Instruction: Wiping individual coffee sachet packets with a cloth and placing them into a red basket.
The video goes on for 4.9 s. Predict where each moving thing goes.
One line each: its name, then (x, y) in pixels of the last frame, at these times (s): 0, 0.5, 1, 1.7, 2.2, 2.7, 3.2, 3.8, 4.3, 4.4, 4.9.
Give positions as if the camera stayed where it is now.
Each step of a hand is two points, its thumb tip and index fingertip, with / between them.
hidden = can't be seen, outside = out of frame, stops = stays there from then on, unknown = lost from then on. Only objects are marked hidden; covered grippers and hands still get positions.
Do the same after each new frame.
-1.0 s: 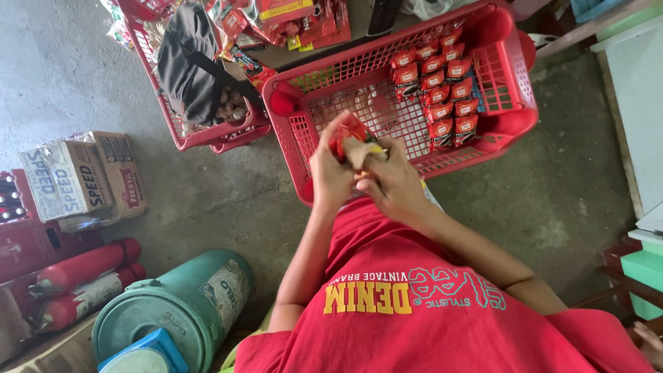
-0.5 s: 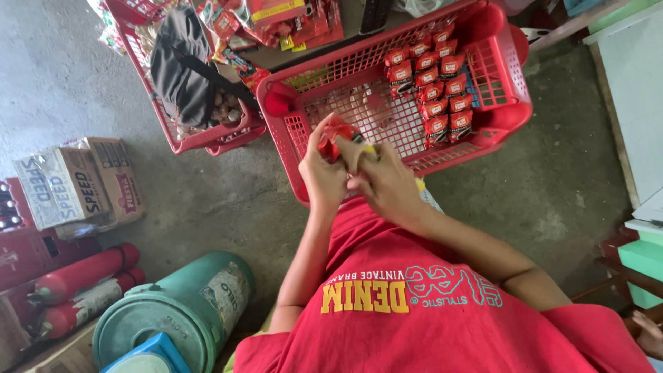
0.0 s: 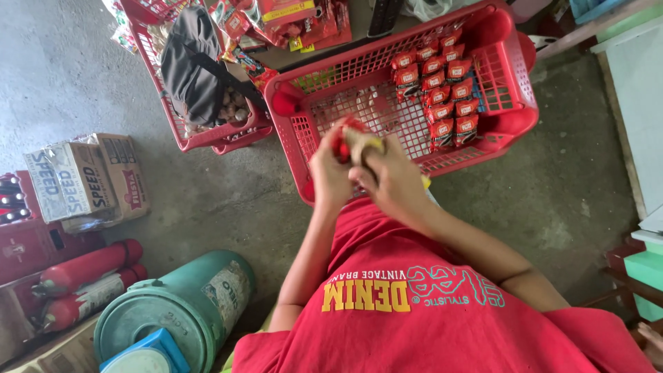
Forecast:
red coffee sachet: (345, 141) (334, 142) (329, 133) (350, 143) (344, 151) (327, 167) (298, 167) (318, 147) (327, 116) (328, 115) (334, 135)
beige cloth with yellow trim: (363, 146) (383, 136) (400, 143) (385, 103) (372, 137) (362, 164) (365, 137) (348, 171) (325, 151) (323, 151) (342, 170)
left hand: (362, 152)/(348, 118) (342, 138)/(327, 126) (326, 140)/(309, 99) (329, 135)/(343, 109) (356, 148)/(342, 113) (341, 162)/(335, 122) (283, 155)/(279, 142) (304, 163)/(303, 144) (296, 116)/(335, 98) (315, 121)/(343, 114) (312, 123)/(329, 128)
right hand: (348, 173)/(359, 159) (378, 151)/(379, 138) (405, 170)/(397, 117) (404, 58)/(377, 92) (376, 134)/(364, 132) (423, 144)/(404, 121) (465, 117)/(457, 118) (367, 159)/(354, 125) (314, 190)/(323, 136) (316, 168)/(318, 134) (328, 186)/(336, 166)

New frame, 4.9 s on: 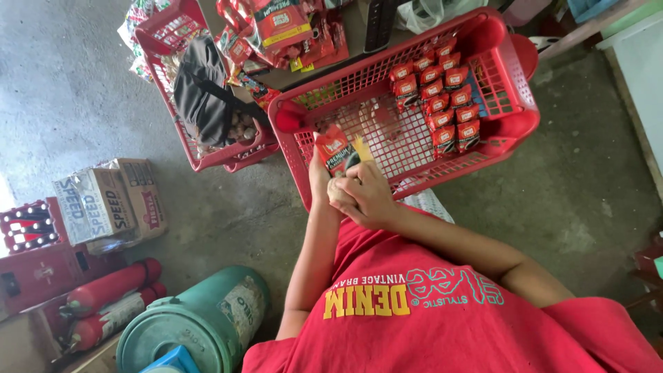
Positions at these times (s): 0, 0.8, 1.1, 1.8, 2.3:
red coffee sachet: (337, 151) (363, 182) (341, 157) (346, 169) (329, 166)
beige cloth with yellow trim: (345, 184) (347, 130) (384, 115) (412, 117) (410, 137)
left hand: (315, 141)/(332, 144) (341, 149)/(357, 156) (309, 147)/(335, 123) (327, 144)/(355, 131) (310, 147)/(330, 137)
right hand: (332, 201)/(340, 181) (339, 131)/(343, 132) (400, 78)/(392, 103) (436, 98)/(431, 98) (430, 112)/(422, 111)

